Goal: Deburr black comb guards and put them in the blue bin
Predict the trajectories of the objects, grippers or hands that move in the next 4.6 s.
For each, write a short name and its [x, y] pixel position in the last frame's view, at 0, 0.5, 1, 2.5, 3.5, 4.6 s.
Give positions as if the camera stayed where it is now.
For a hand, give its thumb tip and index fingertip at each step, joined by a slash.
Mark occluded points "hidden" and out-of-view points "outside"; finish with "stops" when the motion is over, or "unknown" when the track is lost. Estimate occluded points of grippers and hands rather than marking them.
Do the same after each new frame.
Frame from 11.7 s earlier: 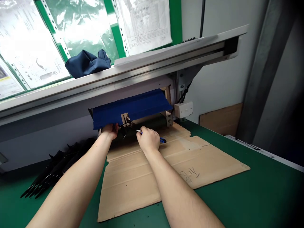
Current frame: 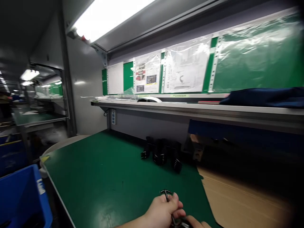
black comb guards: [181, 224] [188, 227] outside outside outside outside
black plastic sprue: [167, 196] [87, 140] hidden hidden hidden hidden
left hand: [176, 192]/[177, 203] [131, 153]/[128, 151] [203, 223]/[210, 226] outside [199, 225]/outside [207, 225]/outside

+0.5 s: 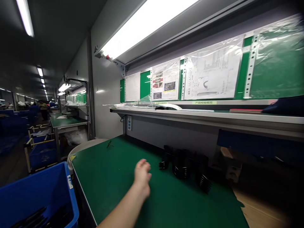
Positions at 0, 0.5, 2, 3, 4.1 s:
left hand: [151, 161]/[148, 159] outside outside outside outside

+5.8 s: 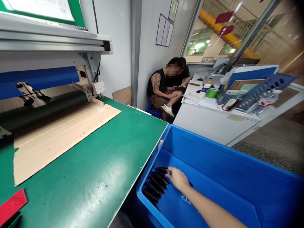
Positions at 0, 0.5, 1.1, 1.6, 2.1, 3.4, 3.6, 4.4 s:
black comb guards: [13, 222] [13, 222] outside outside outside outside outside outside
right hand: [167, 171]/[171, 175] [164, 163]/[168, 166] outside unknown

